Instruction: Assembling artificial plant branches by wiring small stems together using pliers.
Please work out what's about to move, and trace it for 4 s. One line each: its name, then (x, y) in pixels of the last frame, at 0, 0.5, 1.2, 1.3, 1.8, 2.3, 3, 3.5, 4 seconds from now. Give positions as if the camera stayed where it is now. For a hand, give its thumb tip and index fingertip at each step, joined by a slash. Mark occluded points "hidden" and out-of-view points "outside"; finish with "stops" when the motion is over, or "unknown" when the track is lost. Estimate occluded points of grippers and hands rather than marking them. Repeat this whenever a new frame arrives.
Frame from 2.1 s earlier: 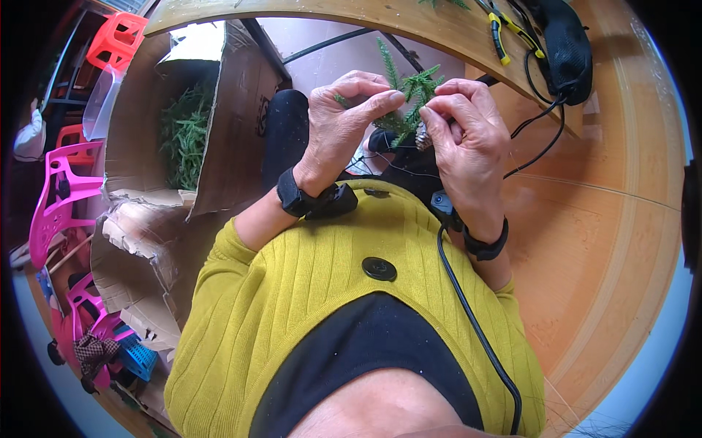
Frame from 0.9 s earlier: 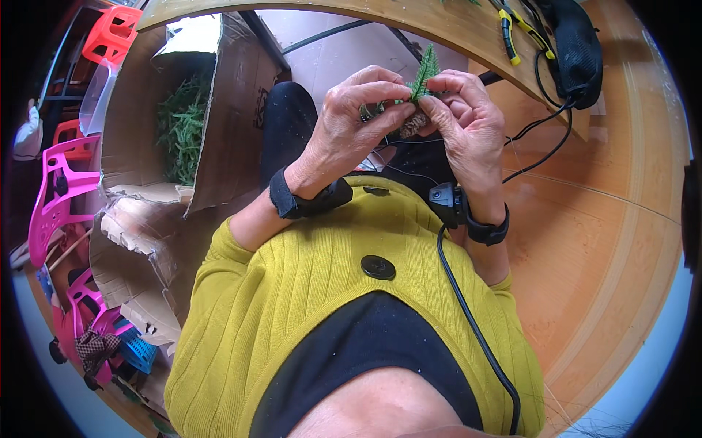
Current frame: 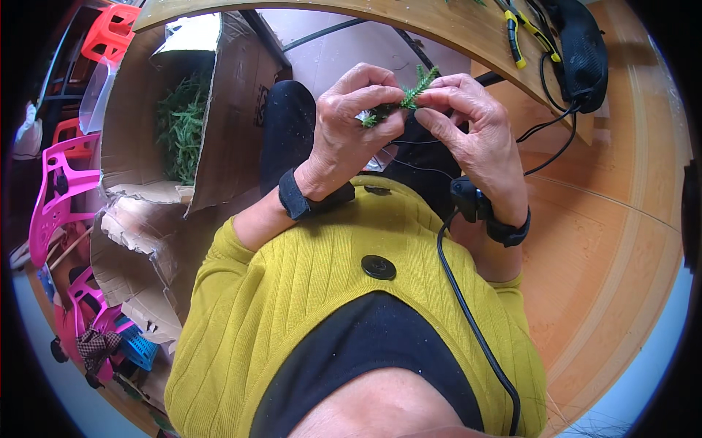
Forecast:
green artificial pine sprig with pinecone: (404, 103) (411, 111) (410, 110) (411, 113) (412, 126) (408, 131) (397, 125) (402, 125) (402, 130)
left hand: (402, 111)/(406, 96) (407, 117)/(413, 107) (405, 112)/(409, 101) (404, 115)/(410, 105) (413, 132)/(412, 123) (409, 120)/(411, 124) (409, 137)/(406, 132) (406, 140)/(407, 125) (405, 132)/(405, 129)
right hand: (426, 109)/(423, 99) (429, 105)/(429, 99) (423, 99)/(423, 95) (425, 95)/(422, 93) (423, 108)/(421, 111) (425, 107)/(423, 110) (414, 116)/(417, 118) (419, 110)/(418, 114) (417, 114)/(414, 112)

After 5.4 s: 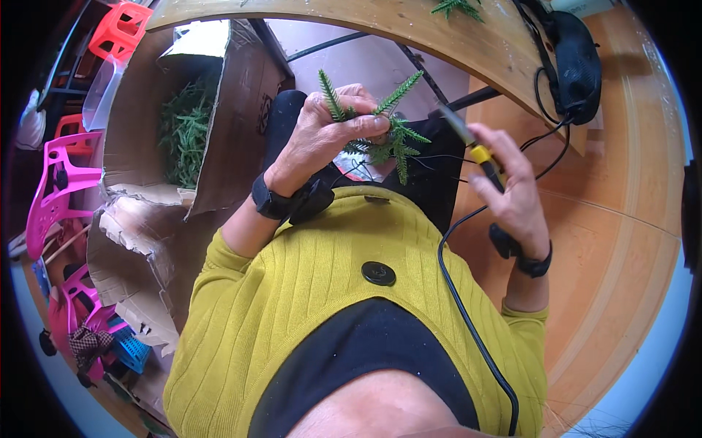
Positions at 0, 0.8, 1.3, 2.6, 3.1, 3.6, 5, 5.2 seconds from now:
green artificial pine sprig with pinecone: (388, 129) (394, 139) (395, 141) (400, 137) (399, 145) (400, 148) (401, 142) (401, 140)
yellow and black needle-nose pliers: (479, 153) (455, 167) (443, 180) (446, 176) (460, 185) (454, 185) (441, 182) (444, 180)
left hand: (384, 128)/(386, 122) (397, 138)/(400, 130) (394, 139)/(395, 132) (396, 133)/(397, 126) (398, 134)/(406, 132) (399, 140)/(406, 132) (391, 134)/(396, 125) (398, 141)/(403, 131)
right hand: (481, 167)/(478, 118) (453, 180)/(444, 141) (437, 195)/(428, 158) (435, 190)/(427, 156) (449, 196)/(447, 153) (445, 193)/(443, 151) (436, 199)/(418, 180) (432, 193)/(431, 157)

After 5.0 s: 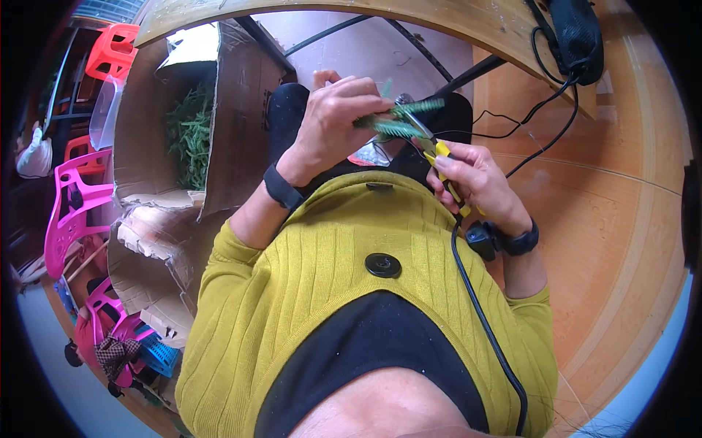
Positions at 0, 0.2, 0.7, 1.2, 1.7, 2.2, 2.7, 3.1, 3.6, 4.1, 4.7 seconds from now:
yellow and black needle-nose pliers: (439, 154) (440, 151) (451, 154) (447, 154) (444, 155) (448, 163) (456, 160) (456, 150) (456, 149) (452, 151) (471, 151)
left hand: (384, 111)/(387, 101) (391, 117)/(395, 107) (387, 105)/(397, 102) (393, 112)/(400, 103) (388, 110)/(393, 108) (395, 120)/(401, 109) (401, 113)/(406, 111) (393, 109)/(399, 105) (397, 113)/(400, 108) (397, 126)/(399, 98) (392, 132)/(400, 110)
right hand: (438, 174)/(419, 157) (433, 168)/(429, 131) (445, 168)/(440, 123) (439, 167)/(432, 130) (439, 172)/(434, 126) (440, 178)/(437, 131) (461, 157)/(440, 167) (451, 164)/(437, 140) (453, 160)/(444, 124) (460, 149)/(432, 159) (471, 171)/(453, 130)

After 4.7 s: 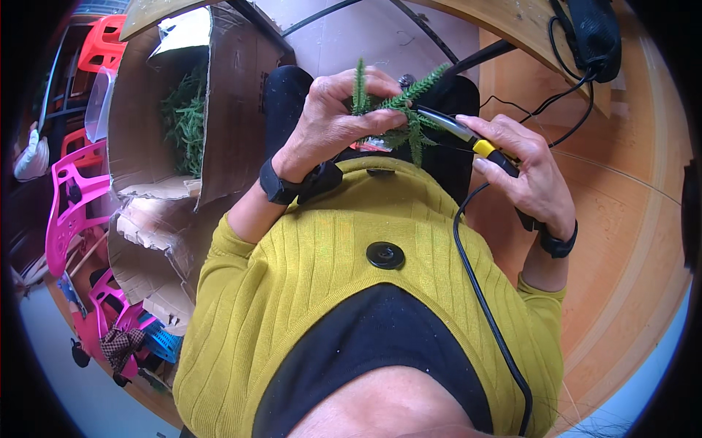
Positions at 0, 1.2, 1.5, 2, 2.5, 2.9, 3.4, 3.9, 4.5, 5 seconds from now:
green artificial pine sprig with pinecone: (401, 113) (401, 131) (396, 147) (395, 162) (392, 172) (391, 173) (392, 175) (389, 161) (381, 101) (374, 101)
yellow and black needle-nose pliers: (483, 147) (469, 162) (463, 175) (462, 190) (460, 199) (459, 197) (457, 205) (494, 185) outside outside
left hand: (398, 123)/(407, 99) (405, 135)/(407, 123) (395, 149)/(400, 140) (395, 172)/(402, 156) (392, 184)/(408, 139) (394, 187)/(408, 150) (396, 192)/(412, 153) (385, 170)/(392, 150) (357, 94)/(360, 81) (370, 94)/(372, 86)
right hand: (482, 167)/(464, 123) (480, 184)/(459, 132) (477, 196)/(452, 147) (476, 212)/(453, 163) (472, 220)/(448, 173) (472, 213)/(443, 172) (469, 225)/(445, 181) (496, 205)/(488, 154) outside (398, 99)/(394, 70)

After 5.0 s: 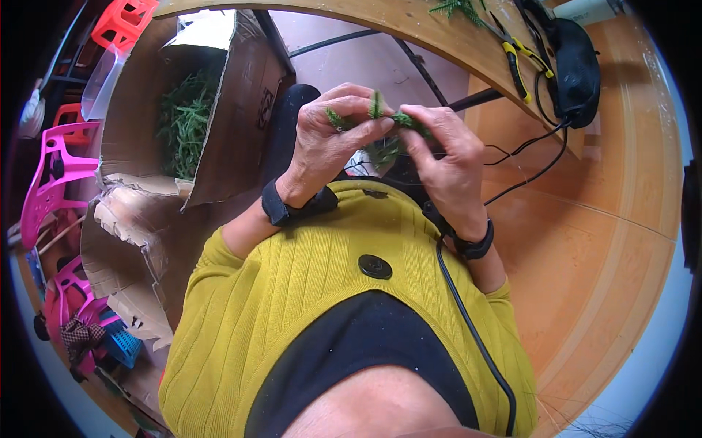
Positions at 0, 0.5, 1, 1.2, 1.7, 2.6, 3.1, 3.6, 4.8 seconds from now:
green artificial pine sprig with pinecone: (386, 129) (392, 136) (389, 137) (394, 144) (323, 98) hidden hidden hidden hidden
left hand: (384, 124)/(387, 117) (388, 121)/(391, 115) (386, 123)/(391, 118) (388, 121)/(393, 120) (309, 89)/(313, 83) (315, 126)/(317, 106) (331, 118)/(325, 107) (326, 113)/(317, 106) (320, 87)/(312, 84)
right hand: (406, 131)/(407, 106) (412, 133)/(415, 121) (410, 124)/(411, 115) (414, 127)/(413, 121) (456, 116)/(454, 93) (450, 28)/(450, 25) stops

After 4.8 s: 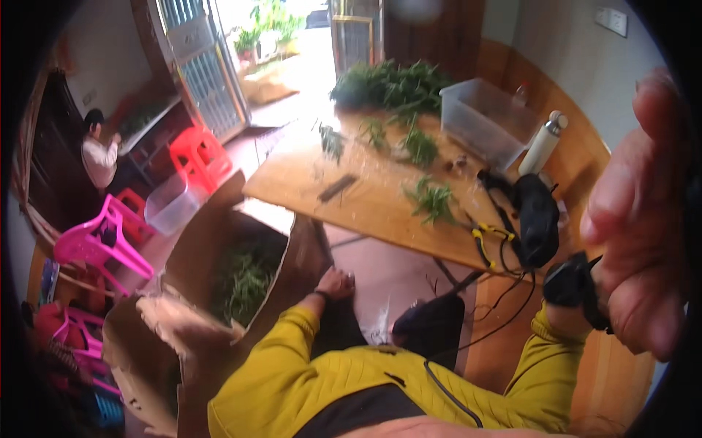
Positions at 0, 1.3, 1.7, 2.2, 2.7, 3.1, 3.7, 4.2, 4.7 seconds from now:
left hand: (350, 282)/(344, 280) (349, 293)/(343, 292) (349, 294)/(343, 293) (350, 291)/(345, 290) (348, 293)/(341, 292) (338, 273)/(338, 267) (348, 219)/(339, 202) (344, 217)/(337, 199) (338, 212)/(336, 198)
right hand: (582, 315)/(597, 207) (597, 367)/(605, 341) (539, 384)/(549, 360) unknown

